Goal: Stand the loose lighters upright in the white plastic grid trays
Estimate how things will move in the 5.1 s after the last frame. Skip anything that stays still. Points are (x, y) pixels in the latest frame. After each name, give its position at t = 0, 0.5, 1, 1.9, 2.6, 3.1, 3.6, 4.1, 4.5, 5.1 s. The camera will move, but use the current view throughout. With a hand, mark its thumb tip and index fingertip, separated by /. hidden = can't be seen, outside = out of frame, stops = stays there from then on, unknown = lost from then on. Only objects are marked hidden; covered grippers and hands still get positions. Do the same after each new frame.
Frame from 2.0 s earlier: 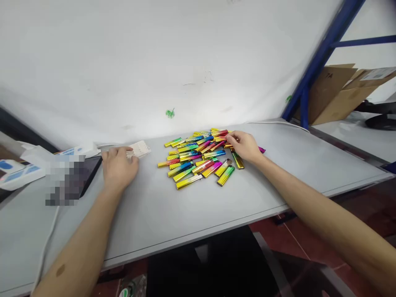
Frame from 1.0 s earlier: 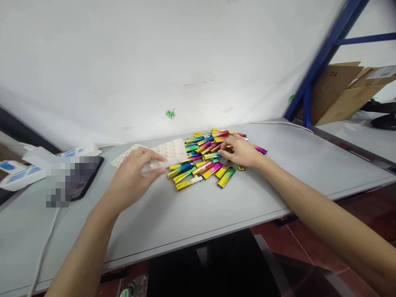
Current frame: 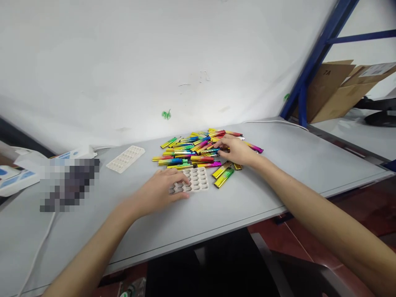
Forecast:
blue and gold lighter: hidden (221, 142) (227, 140) (237, 137) (226, 140) (189, 160) (172, 173) stops
red and gold lighter: hidden hidden hidden (202, 159) (202, 159) (202, 159) (202, 159) (202, 159) (201, 159) (213, 151)
left hand: (190, 194)/(189, 187) (175, 157)/(177, 158) (171, 161)/(172, 160) (183, 175)/(180, 168) (189, 200)/(184, 178) (192, 202)/(183, 176) (186, 206)/(172, 185) (185, 203)/(178, 176) (181, 191)/(173, 178) (161, 163)/(165, 167)
right hand: (220, 152)/(214, 148) (219, 137)/(219, 140) (224, 128)/(225, 138) (233, 124)/(238, 140) (225, 129)/(223, 140) (185, 159)/(190, 156) (168, 176)/(173, 170) (200, 147)/(202, 152) (213, 157)/(214, 155) (212, 140)/(216, 141)

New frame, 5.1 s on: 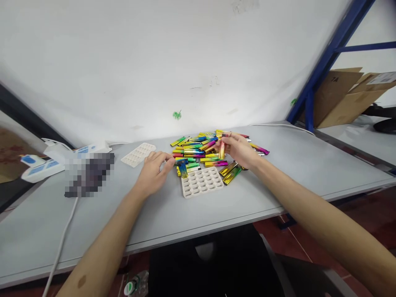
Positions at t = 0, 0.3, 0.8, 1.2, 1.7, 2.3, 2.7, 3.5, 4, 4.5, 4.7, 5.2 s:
red and gold lighter: (222, 149) (235, 143) (233, 143) (235, 142) (234, 142) (229, 146) (203, 159) (191, 168) stops
blue and gold lighter: hidden hidden hidden hidden hidden (175, 164) (174, 163) (177, 147) (188, 150) (223, 141) (224, 142) (228, 141)
left hand: (173, 159)/(175, 163) (174, 158)/(173, 165) (174, 159)/(174, 165) (174, 159)/(174, 165) (173, 159)/(173, 164) (174, 169)/(178, 163) (172, 167)/(175, 162) (174, 156)/(172, 149) (178, 157)/(179, 150) (179, 169)/(184, 167) stops
right hand: (221, 139)/(225, 141) (229, 132)/(227, 137) (232, 123)/(226, 138) (231, 127)/(237, 146) (230, 130)/(237, 146) (227, 131)/(226, 147) (201, 157)/(201, 154) (189, 155)/(186, 152) (192, 148)/(192, 146) (220, 129)/(220, 141) (223, 126)/(223, 146) (225, 131)/(228, 144)

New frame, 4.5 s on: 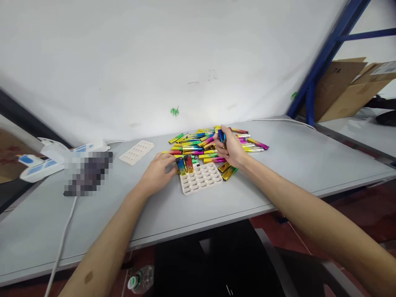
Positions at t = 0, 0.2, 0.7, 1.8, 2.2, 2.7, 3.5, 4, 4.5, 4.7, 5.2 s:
blue and gold lighter: (222, 137) (222, 138) (226, 137) (204, 147) (198, 160) stops
silver and gold lighter: hidden hidden hidden (175, 165) (174, 167) (179, 152) (218, 137) (219, 142) stops
left hand: (177, 166)/(182, 164) (177, 166)/(182, 166) (178, 167)/(181, 166) (177, 167)/(177, 169) (179, 170)/(177, 171) (172, 153)/(176, 157) (173, 158)/(179, 155) (177, 166)/(179, 165) stops
right hand: (218, 124)/(218, 137) (221, 121)/(221, 142) (223, 126)/(227, 140) (201, 145)/(202, 143) (195, 162)/(198, 155) (194, 157)/(195, 156) (222, 116)/(220, 127) (216, 122)/(216, 135) (218, 128)/(223, 145) (220, 125)/(224, 145) (218, 130)/(223, 145)

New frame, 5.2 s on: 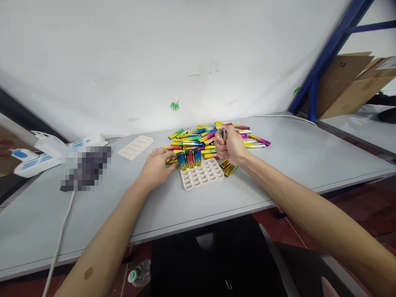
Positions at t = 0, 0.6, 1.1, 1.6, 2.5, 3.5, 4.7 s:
silver and gold lighter: (223, 135) (205, 153) (206, 155) stops
green and gold lighter: (172, 160) (172, 160) (176, 149) (177, 144) (228, 131) (225, 135) (211, 150)
green and gold lighter: hidden hidden hidden hidden hidden (172, 160) (171, 148)
left hand: (177, 162)/(178, 159) (176, 158)/(178, 159) (171, 152)/(176, 151) (173, 146)/(176, 144) (176, 159)/(183, 154) (177, 162)/(175, 160) (167, 148)/(169, 153)
right hand: (220, 125)/(225, 140) (201, 146)/(203, 143) (203, 151)/(205, 147) (199, 140)/(197, 140) (231, 109)/(226, 118) (223, 118)/(225, 137) (207, 145)/(210, 145)

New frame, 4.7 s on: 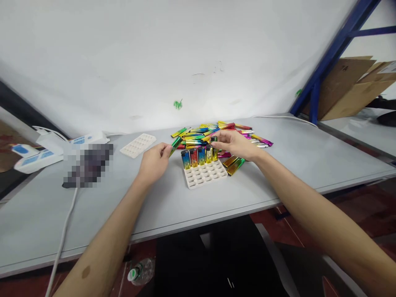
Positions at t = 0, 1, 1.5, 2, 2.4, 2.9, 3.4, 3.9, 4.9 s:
green and gold lighter: (174, 146) (179, 142) (193, 141) (236, 128) (233, 132) (232, 132) (233, 131) (222, 139) (186, 163)
left hand: (170, 146)/(172, 152) (174, 142)/(178, 144) (181, 142)/(184, 138) (180, 147)/(182, 150) (180, 151)/(182, 153) (180, 150)/(182, 154) (180, 151)/(181, 154) (180, 153)/(182, 155) (180, 156)/(184, 157)
right hand: (211, 144)/(213, 144) (216, 137)/(210, 137) (197, 143)/(197, 139) (231, 114)/(234, 119) (231, 118)/(233, 134) (230, 119)/(232, 135) (234, 119)/(229, 133) (216, 134)/(219, 138) (209, 142)/(207, 144)

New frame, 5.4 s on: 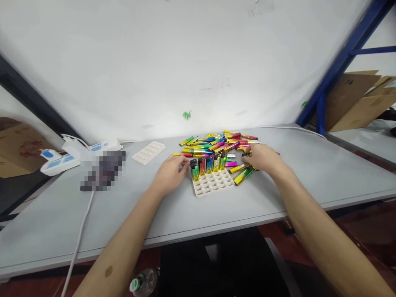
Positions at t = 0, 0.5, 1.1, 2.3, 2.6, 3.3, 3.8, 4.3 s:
green and gold lighter: (247, 154) (242, 146) (245, 145) (233, 144) (220, 154) (200, 169) stops
right hand: (244, 159)/(247, 159) (240, 138)/(240, 137) (244, 135)/(245, 147) (231, 138)/(231, 138) (218, 152)/(225, 138) (204, 171)/(201, 163) (235, 149)/(233, 152) (246, 164)/(245, 164)

